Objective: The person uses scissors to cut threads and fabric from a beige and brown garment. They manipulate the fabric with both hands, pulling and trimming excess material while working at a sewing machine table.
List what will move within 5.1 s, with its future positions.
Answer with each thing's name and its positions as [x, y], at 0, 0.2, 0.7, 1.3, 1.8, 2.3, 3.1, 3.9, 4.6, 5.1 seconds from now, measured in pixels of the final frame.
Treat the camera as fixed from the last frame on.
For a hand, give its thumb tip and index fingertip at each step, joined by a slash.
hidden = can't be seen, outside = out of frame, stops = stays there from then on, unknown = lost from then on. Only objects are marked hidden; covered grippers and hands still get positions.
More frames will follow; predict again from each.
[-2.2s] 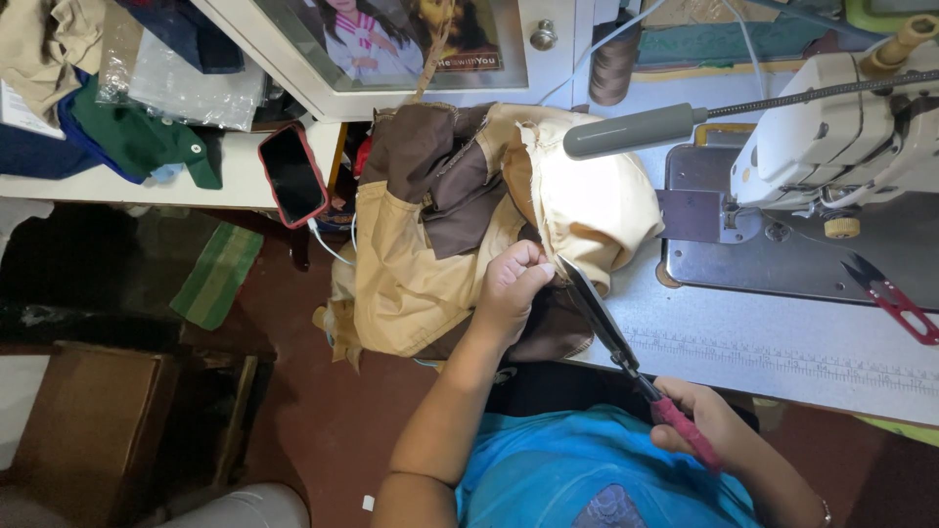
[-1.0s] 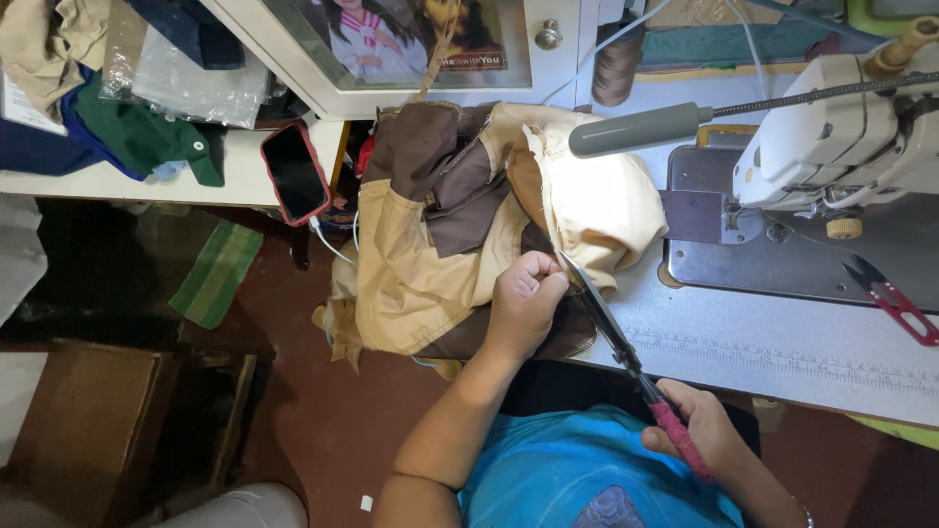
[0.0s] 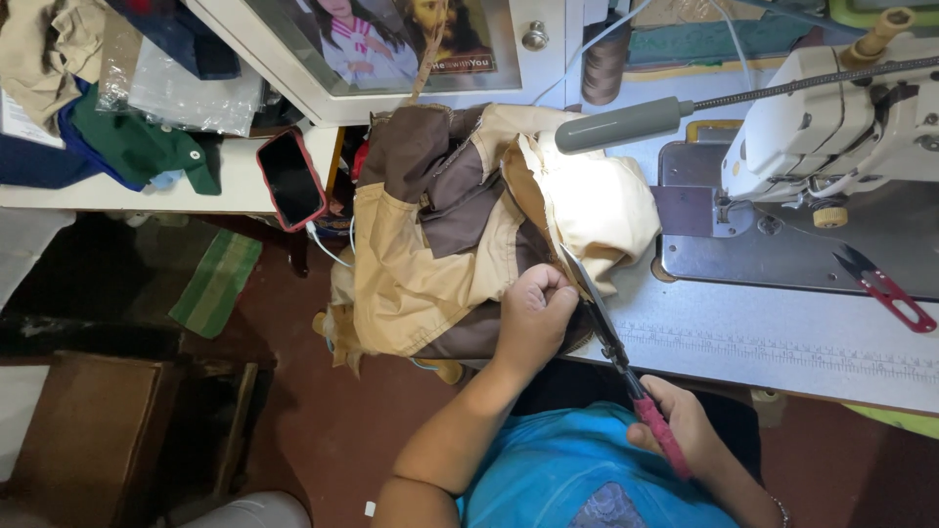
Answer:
large scissors with pink and black handles: [616, 356] [617, 359] [624, 363] [627, 362] [643, 377] [630, 359] [611, 354] [617, 359] [607, 357] [603, 357]
left hand: [567, 290]/[564, 302] [570, 292]/[569, 301] [568, 272]/[565, 284] [563, 271]/[567, 275] [588, 262]/[585, 270] [580, 266]/[575, 281] [559, 282]/[555, 297] [549, 273]/[545, 289] [540, 285]/[528, 302] [541, 292]/[530, 307]
right hand: [626, 430]/[651, 421] [620, 428]/[652, 425] [621, 432]/[662, 432] [637, 443]/[665, 430] [659, 454]/[670, 441] [640, 431]/[648, 419] [617, 426]/[646, 417] [621, 435]/[655, 424] [617, 433]/[651, 421] [612, 432]/[644, 421]

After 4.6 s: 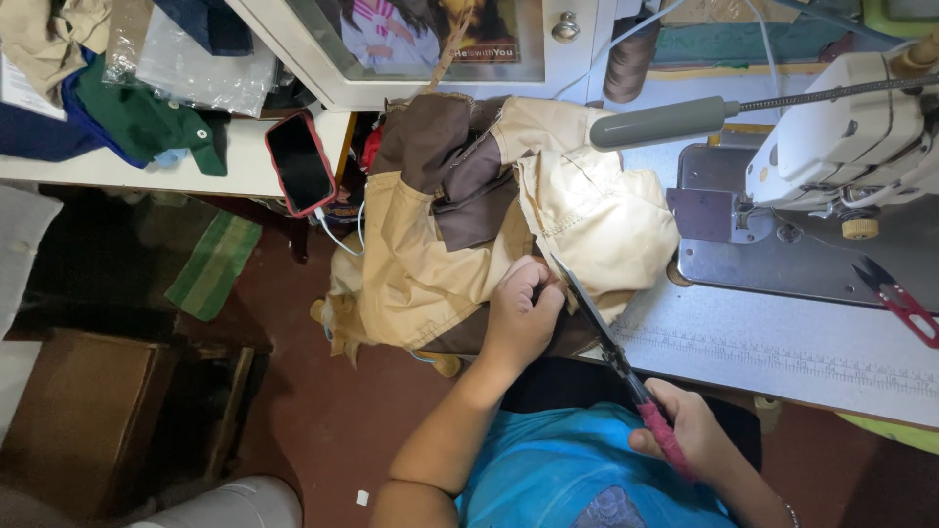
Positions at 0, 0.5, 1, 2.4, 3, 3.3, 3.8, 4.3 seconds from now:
large scissors with pink and black handles: [616, 359] [611, 359] [604, 349] [617, 350] [610, 349] [613, 355] [608, 358] [597, 357]
left hand: [555, 284]/[542, 301] [555, 292]/[544, 307] [564, 302]/[560, 313] [551, 304]/[547, 308] [546, 306]/[543, 309] [534, 277]/[537, 283] [542, 291]/[543, 296] [540, 297]/[537, 307]
right hand: [625, 436]/[657, 426] [617, 434]/[649, 425] [622, 423]/[635, 412] [634, 424]/[648, 417] [621, 420]/[651, 418] [617, 429]/[652, 422] [620, 436]/[652, 422] [607, 432]/[644, 420]

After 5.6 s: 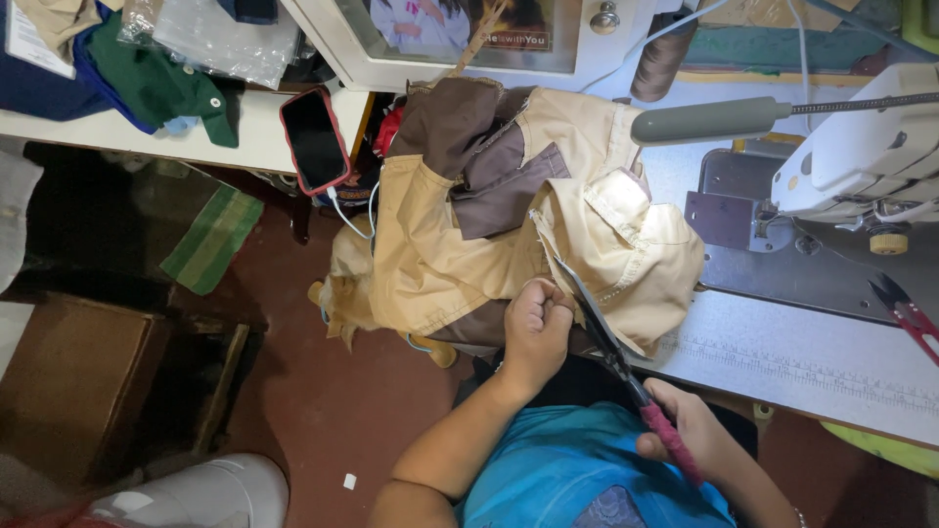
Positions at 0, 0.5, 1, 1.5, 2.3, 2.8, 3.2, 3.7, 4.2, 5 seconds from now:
large scissors with pink and black handles: [616, 361] [611, 360] [611, 359] [612, 358] [749, 403] [896, 329] [913, 313] [925, 315] [925, 315] [865, 333]
thin beige fabric strip: hidden hidden hidden hidden [590, 306] [804, 297] [841, 262] outside outside hidden
left hand: [558, 306]/[559, 312] [558, 306]/[557, 313] [565, 299]/[556, 313] [559, 298]/[555, 312] [580, 287]/[581, 295] [781, 259]/[783, 289] [800, 235]/[837, 258] [856, 347]/[880, 316] [575, 304]/[577, 282] [589, 228]/[586, 229]
right hand: [634, 440]/[650, 425] [624, 434]/[652, 423] [618, 430]/[658, 425] [618, 430]/[655, 422] [747, 488]/[776, 486] [866, 359]/[909, 371] [828, 352]/[861, 306] outside outside [853, 424]/[883, 410]

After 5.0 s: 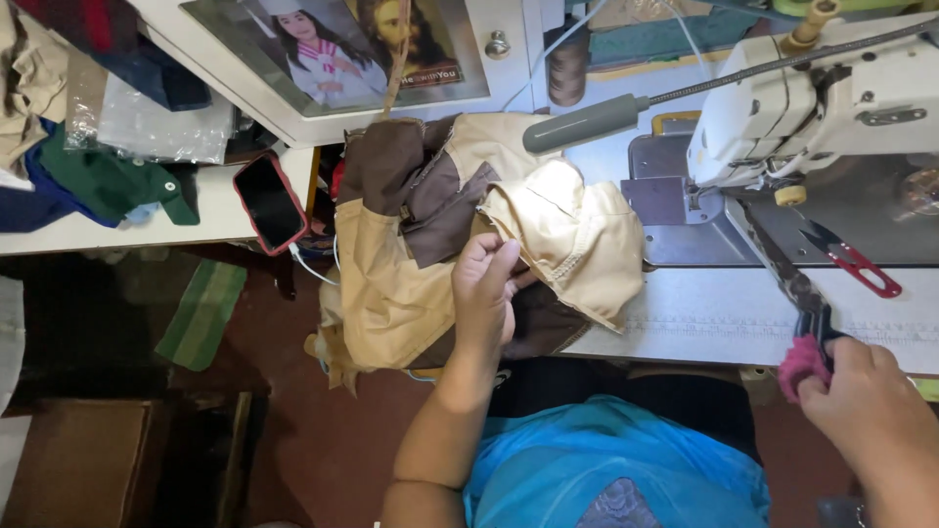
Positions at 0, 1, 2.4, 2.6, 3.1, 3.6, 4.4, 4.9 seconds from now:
large scissors with pink and black handles: [797, 287] [632, 377] [557, 331] [562, 335] [561, 327] [550, 317] stops
left hand: [512, 243]/[511, 244] [495, 249]/[501, 254] [487, 271]/[492, 276] [487, 265]/[494, 273] [490, 249]/[497, 251] [482, 253]/[488, 255] [481, 258]/[488, 260] [479, 255]/[481, 268]
right hand: [808, 375]/[834, 356] [661, 469]/[693, 444] [575, 406]/[602, 392] [584, 411]/[603, 399] [582, 399]/[602, 394] [566, 392]/[591, 379] [564, 391]/[589, 380] [562, 381]/[591, 379]

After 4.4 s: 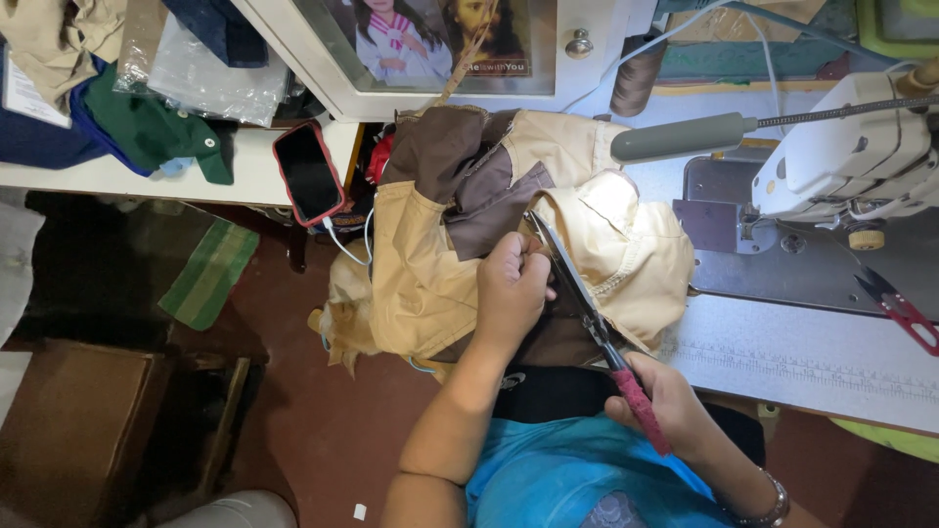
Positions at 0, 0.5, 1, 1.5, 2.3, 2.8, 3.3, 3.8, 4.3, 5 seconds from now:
beige and brown garment: [514, 230] [512, 229] [522, 226] [522, 226] [522, 226] [522, 226] [522, 226] [521, 236] [540, 245] [531, 237]
large scissors with pink and black handles: [596, 327] [593, 325] [730, 440] outside outside outside hidden hidden hidden outside
left hand: [537, 258]/[544, 261] [536, 255]/[536, 268] [602, 325]/[600, 335] outside outside outside [590, 263]/[609, 243] [609, 190]/[615, 189] [717, 188]/[705, 199] [717, 223]/[716, 207]
right hand: [604, 403]/[627, 395] [598, 393]/[628, 395] outside/[800, 519] outside outside outside outside [685, 285]/[686, 281] [764, 312]/[755, 322] outside

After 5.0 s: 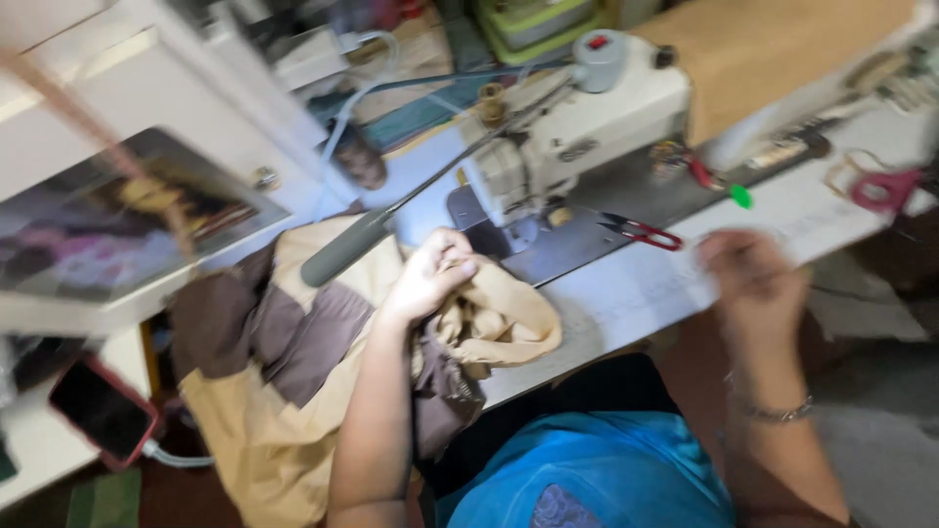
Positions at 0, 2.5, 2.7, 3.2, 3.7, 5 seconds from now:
large scissors with pink and black handles: [907, 179] [775, 344] [648, 346] [609, 334] [598, 324] [599, 325]
left hand: [473, 265]/[465, 252] [479, 286]/[475, 245] stops
right hand: [707, 243]/[713, 248] [727, 417]/[780, 407] [663, 419]/[705, 401] [621, 408]/[683, 390] [615, 400]/[673, 376] [613, 381]/[670, 380]

